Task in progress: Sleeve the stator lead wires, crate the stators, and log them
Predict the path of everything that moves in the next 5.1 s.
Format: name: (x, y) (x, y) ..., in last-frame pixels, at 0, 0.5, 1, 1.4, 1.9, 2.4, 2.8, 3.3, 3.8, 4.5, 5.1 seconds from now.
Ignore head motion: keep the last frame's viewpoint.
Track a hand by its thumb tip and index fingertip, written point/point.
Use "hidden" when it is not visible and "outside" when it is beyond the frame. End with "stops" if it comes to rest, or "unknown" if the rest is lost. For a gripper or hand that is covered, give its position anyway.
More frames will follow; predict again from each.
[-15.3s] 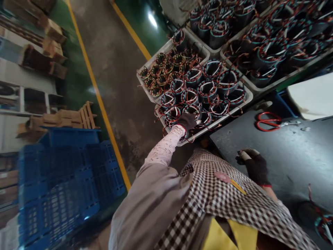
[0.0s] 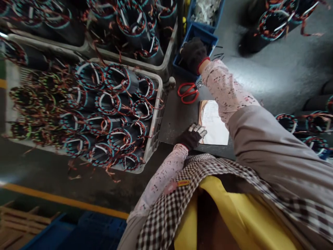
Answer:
white pen with black tip: hidden (188, 42) (239, 120) (231, 129) (222, 127) (218, 125) stops
left hand: (199, 142)/(209, 135) (199, 139)/(205, 133) (199, 137)/(203, 130) (197, 138)/(203, 129) (198, 135)/(201, 128) stops
right hand: (200, 46)/(197, 53) (200, 33)/(199, 45) (245, 110)/(229, 111) (222, 125)/(223, 124) (214, 120)/(212, 121) (211, 121)/(208, 119) stops

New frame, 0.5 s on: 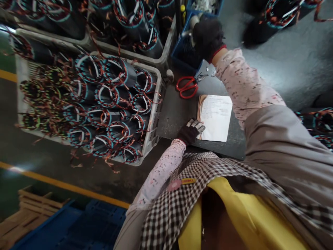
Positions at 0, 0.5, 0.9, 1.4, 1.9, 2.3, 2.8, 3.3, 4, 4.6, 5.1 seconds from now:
white pen with black tip: (187, 33) (238, 116) (231, 126) (221, 123) (218, 122) (216, 121) (217, 121) (217, 121) (217, 121) (216, 122) (214, 123)
left hand: (198, 135)/(205, 129) (198, 134)/(203, 126) (195, 134)/(202, 125) (197, 132)/(200, 125) stops
right hand: (200, 23)/(198, 36) (245, 105)/(229, 107) (221, 121)/(223, 120) (213, 116)/(211, 117) (210, 117)/(208, 115) stops

